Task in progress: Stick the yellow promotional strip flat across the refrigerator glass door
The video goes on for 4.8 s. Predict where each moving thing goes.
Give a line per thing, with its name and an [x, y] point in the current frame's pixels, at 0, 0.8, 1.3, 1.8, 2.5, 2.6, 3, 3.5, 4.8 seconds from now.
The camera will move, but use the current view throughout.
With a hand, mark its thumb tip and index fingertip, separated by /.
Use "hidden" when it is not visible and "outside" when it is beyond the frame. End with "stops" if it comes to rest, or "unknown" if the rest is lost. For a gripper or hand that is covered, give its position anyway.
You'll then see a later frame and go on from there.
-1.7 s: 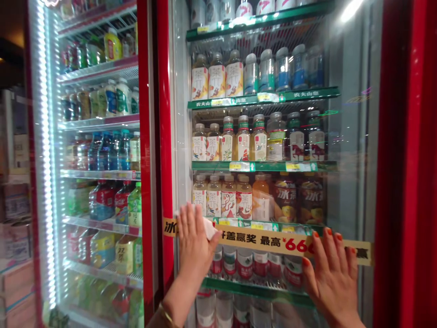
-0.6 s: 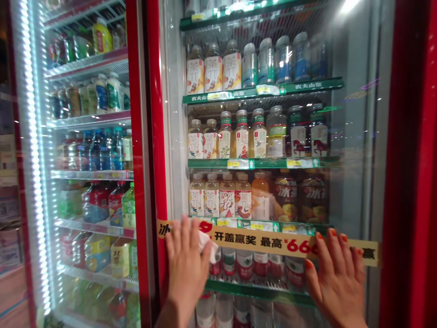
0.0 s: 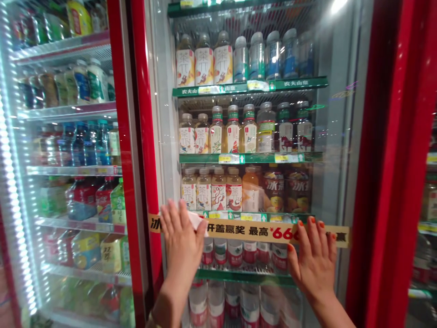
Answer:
white tissue: [193, 221] [193, 260] [199, 248] [231, 244] [211, 250] [209, 229] [205, 242] [205, 233] outside
left hand: [207, 228]/[188, 207] [217, 265]/[182, 243] [203, 250]/[188, 234] [230, 245]/[213, 222] [224, 249]/[203, 227] [222, 236]/[198, 215] [214, 242]/[193, 224] [218, 236]/[199, 215] [235, 300]/[252, 305]
right hand: [288, 245]/[302, 226] [290, 246]/[302, 227] [290, 246]/[302, 226] [291, 246]/[303, 228] [290, 247]/[301, 228] [290, 246]/[301, 227] [291, 248]/[301, 229] [285, 247]/[298, 227] [267, 327]/[261, 287]

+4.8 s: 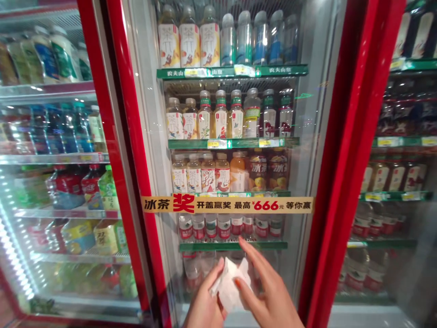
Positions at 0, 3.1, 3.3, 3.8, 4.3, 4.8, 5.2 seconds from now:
white tissue: [231, 283] [316, 235] [281, 186] [259, 193] [271, 209] [278, 211] [269, 204]
right hand: [246, 271]/[242, 245] [305, 237]/[317, 219] [261, 210]/[282, 189] [242, 219]/[258, 192] [247, 232]/[262, 203] [247, 234]/[265, 204] [240, 232]/[260, 200]

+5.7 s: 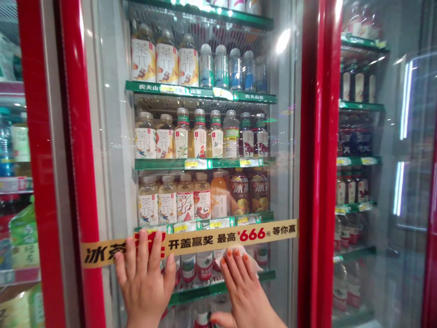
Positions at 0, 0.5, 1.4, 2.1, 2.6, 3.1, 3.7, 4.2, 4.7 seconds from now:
white tissue: [240, 258] [249, 261] [241, 233] [282, 215] [287, 174] [281, 154] [219, 143] [125, 139] [184, 186]
left hand: [170, 251]/[159, 234] [170, 252]/[159, 234] [170, 253]/[159, 235] [169, 253]/[159, 235] [169, 253]/[158, 236] [170, 252]/[156, 236] [158, 241]/[147, 221] [151, 217]/[125, 196] [152, 217]/[126, 195]
right hand: [216, 302]/[230, 252] [224, 296]/[241, 254] [216, 275]/[233, 232] [244, 236]/[261, 208] [252, 194]/[271, 169] [241, 169]/[265, 146] [195, 184]/[208, 144] [126, 174]/[119, 136] [173, 227]/[168, 183]

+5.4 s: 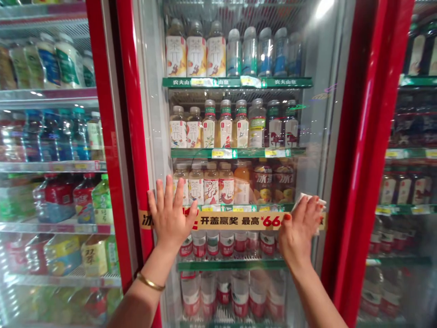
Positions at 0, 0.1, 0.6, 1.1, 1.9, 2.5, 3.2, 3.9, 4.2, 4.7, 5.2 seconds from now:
white tissue: [309, 206] [278, 220] [251, 243] [250, 252] [311, 222] [259, 239] [310, 259] [256, 244] [291, 259] [254, 254] [265, 264]
left hand: [195, 202]/[182, 180] [194, 202]/[181, 181] [194, 201]/[181, 182] [193, 202]/[181, 183] [193, 202]/[181, 183] [193, 203]/[181, 182] [193, 204]/[181, 183] [192, 204]/[181, 184] [192, 204]/[181, 184] [192, 205]/[181, 186] [190, 244]/[188, 227]
right hand: [275, 223]/[296, 205] [256, 239]/[272, 219] [237, 267]/[244, 240] [234, 275]/[240, 250] [274, 243]/[298, 224] [242, 258]/[259, 232] [273, 266]/[294, 250] [233, 262]/[247, 238] [259, 268]/[278, 251] [234, 269]/[241, 248] [245, 281]/[250, 259]

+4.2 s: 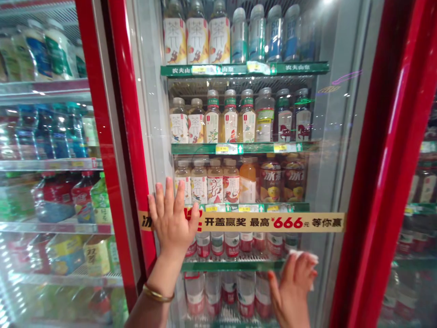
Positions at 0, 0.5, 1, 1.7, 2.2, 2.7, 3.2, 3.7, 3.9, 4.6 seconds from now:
white tissue: [303, 261] [263, 256] [274, 266] [330, 240] [325, 238] [314, 232] [290, 222] [272, 207] [213, 245] [299, 259]
left hand: [195, 203]/[182, 182] [195, 204]/[182, 183] [193, 245]/[191, 228] [192, 258]/[189, 246] stops
right hand: [268, 271]/[288, 253] [241, 271]/[249, 249] [253, 283]/[259, 262] [291, 254]/[318, 239] [282, 252]/[308, 236] [273, 248]/[295, 230] [255, 242]/[272, 222] [235, 232]/[252, 210] [201, 279]/[202, 246] [268, 272]/[285, 251]

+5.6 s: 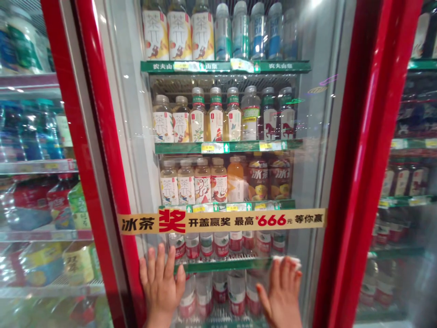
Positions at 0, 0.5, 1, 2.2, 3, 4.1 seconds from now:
white tissue: [287, 263] [277, 258] [302, 263] [300, 232] [242, 257] [246, 279]
left hand: [178, 259]/[172, 249] [200, 264]/[191, 250] [213, 259]/[208, 244] [211, 260]/[207, 246] [211, 261]/[207, 246] [178, 269]/[174, 256]
right hand: [256, 274]/[274, 255] [251, 272]/[265, 250] [270, 275]/[295, 260] [264, 250]/[286, 231] [223, 280]/[231, 253] [226, 301]/[228, 279]

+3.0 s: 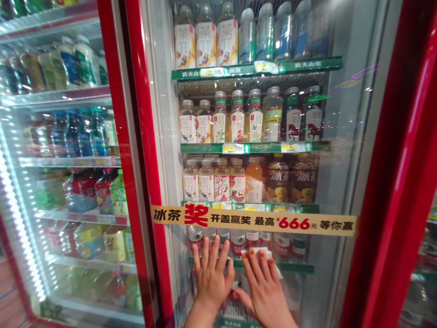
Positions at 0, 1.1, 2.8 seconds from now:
white tissue: [263, 259] [266, 281] [200, 230]
left hand: [230, 259]/[228, 243] [199, 261]/[198, 248] [181, 280]/[171, 258]
right hand: [243, 278]/[252, 253] [245, 300]/[248, 278] [173, 280]/[181, 236]

